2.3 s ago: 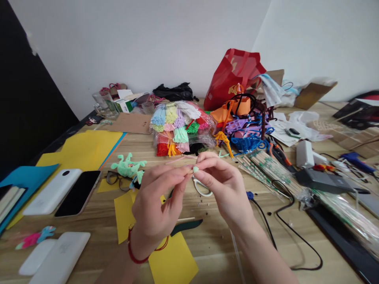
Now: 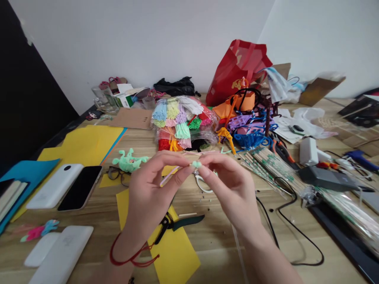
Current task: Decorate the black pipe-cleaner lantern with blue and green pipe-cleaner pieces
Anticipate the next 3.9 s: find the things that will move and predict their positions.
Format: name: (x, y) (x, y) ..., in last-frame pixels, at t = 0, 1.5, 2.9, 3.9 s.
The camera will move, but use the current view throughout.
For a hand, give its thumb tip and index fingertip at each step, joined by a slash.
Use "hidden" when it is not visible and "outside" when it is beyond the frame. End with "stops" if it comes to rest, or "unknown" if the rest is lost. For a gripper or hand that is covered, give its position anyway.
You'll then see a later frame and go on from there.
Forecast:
left hand: (191, 166)/(191, 168) (192, 165)/(188, 168) (187, 170)/(197, 168) (197, 175)/(201, 175)
right hand: (197, 170)/(199, 168) (200, 174)/(194, 169) (199, 175)/(200, 178) (201, 177)/(202, 172)

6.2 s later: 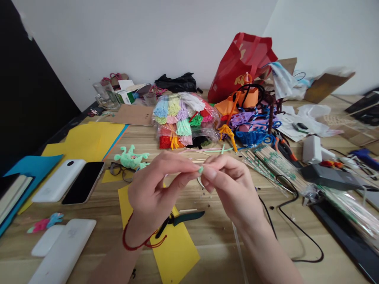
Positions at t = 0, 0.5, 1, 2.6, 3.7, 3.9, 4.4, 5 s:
small mint-green pipe-cleaner-wrapped piece: (201, 170) (194, 170) (197, 175) (285, 123) (202, 155) (201, 161) (198, 162) (203, 163)
long mint-green pipe cleaner: hidden hidden hidden hidden (180, 159) (192, 164) (175, 170) (179, 173)
left hand: (193, 170)/(196, 168) (188, 166)/(192, 165) (196, 168)/(199, 168) (219, 154)/(216, 147) (171, 160)/(178, 156) (184, 166)/(188, 164) (188, 168)/(187, 168) (190, 172)/(195, 164)
right hand: (200, 171)/(208, 175) (194, 178)/(196, 171) (194, 181)/(201, 173) (284, 125)/(290, 121) (201, 160)/(205, 151) (198, 168)/(205, 156) (197, 171)/(208, 162) (201, 168)/(213, 162)

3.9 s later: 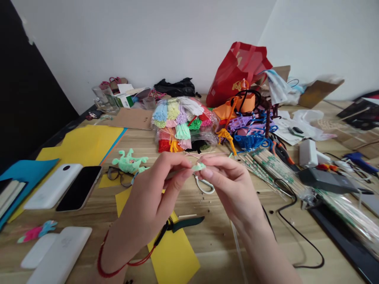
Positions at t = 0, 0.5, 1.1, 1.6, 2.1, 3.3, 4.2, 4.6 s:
small mint-green pipe-cleaner-wrapped piece: (202, 166) (199, 168) (204, 168) (203, 167) (201, 168) (189, 171) (203, 164) (203, 165)
long mint-green pipe cleaner: (193, 169) (176, 175) (181, 178) (174, 179) (174, 182) hidden hidden hidden
left hand: (185, 172)/(189, 170) (189, 173)/(189, 174) (192, 178)/(197, 170) (190, 174)/(193, 174) (190, 176)/(190, 179) (180, 169)/(184, 177) (191, 170)/(201, 171) (192, 172)/(201, 170)
right hand: (199, 173)/(207, 162) (198, 176)/(209, 168) (203, 174)/(215, 167) (203, 174)/(212, 166) (198, 176)/(213, 167) (198, 178)/(213, 191) (204, 167)/(209, 154) (201, 169)/(204, 164)

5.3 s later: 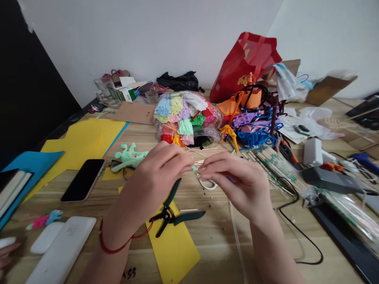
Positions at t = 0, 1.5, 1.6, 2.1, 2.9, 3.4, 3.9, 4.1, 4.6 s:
small mint-green pipe-cleaner-wrapped piece: (195, 169) (210, 164) (209, 163) (208, 162) (209, 165) (205, 158) (204, 152) (197, 155) (186, 146)
long mint-green pipe cleaner: hidden hidden (191, 165) hidden hidden hidden (233, 207) (231, 211) (234, 182)
left hand: (189, 164)/(193, 170) (204, 165)/(213, 165) (203, 165)/(213, 159) (199, 163)/(214, 160) (204, 168)/(214, 164) (196, 163)/(207, 156) (191, 160)/(190, 148) (197, 159)/(198, 157) (188, 153)/(188, 145)
right hand: (203, 177)/(199, 180) (210, 165)/(214, 162) (210, 165)/(215, 160) (213, 164)/(213, 154) (211, 166)/(226, 170) (208, 162)/(214, 156) (207, 152)/(210, 151) (203, 155)/(203, 156) (201, 176)/(203, 170)

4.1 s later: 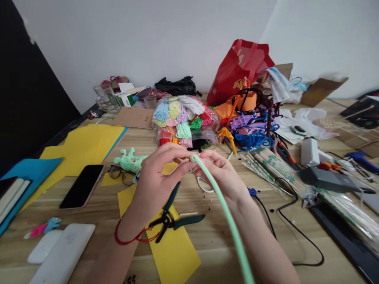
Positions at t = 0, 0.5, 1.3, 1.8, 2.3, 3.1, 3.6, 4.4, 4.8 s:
small mint-green pipe-cleaner-wrapped piece: (194, 159) (184, 150) (178, 151) (185, 156) (178, 147) (203, 166) (205, 170) stops
long mint-green pipe cleaner: (228, 213) (231, 183) (230, 194) (226, 186) (220, 163) stops
white-handled scissors: (202, 181) (200, 178) (195, 172) (197, 169) (194, 163) (192, 181) stops
left hand: (194, 162)/(196, 160) (185, 156)/(185, 149) (178, 157)/(176, 151) (184, 161)/(186, 163) (179, 153)/(178, 148) (199, 169)/(201, 168) (200, 172)/(203, 176) (207, 174)/(210, 177) (212, 177)/(210, 169)
right hand: (200, 159)/(200, 159) (200, 179)/(202, 173) (185, 178)/(192, 166) (187, 174)/(195, 168) (187, 168)/(194, 175) (208, 170)/(208, 164) (206, 173)/(211, 169) (208, 174)/(210, 174) (212, 173)/(212, 175)

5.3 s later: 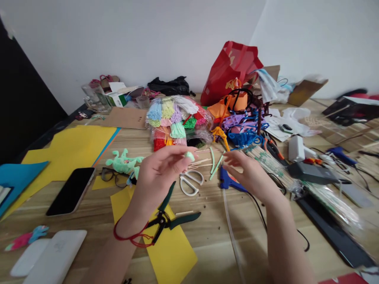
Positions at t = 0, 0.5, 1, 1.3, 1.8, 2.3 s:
small mint-green pipe-cleaner-wrapped piece: (190, 156) (188, 156) (180, 157) stops
blue hot glue gun: (229, 181) (237, 173) (239, 169) (235, 164) (230, 163) (230, 162)
left hand: (195, 159)/(195, 153) (196, 162)/(191, 157) (177, 161)/(178, 158) (178, 165)/(173, 162) (180, 166)/(177, 163) (179, 164)/(178, 160)
right hand: (222, 169)/(219, 160) (233, 183)/(230, 164) (250, 166)/(235, 149) (247, 166)/(229, 152) (244, 162)/(225, 152) (240, 161)/(225, 151)

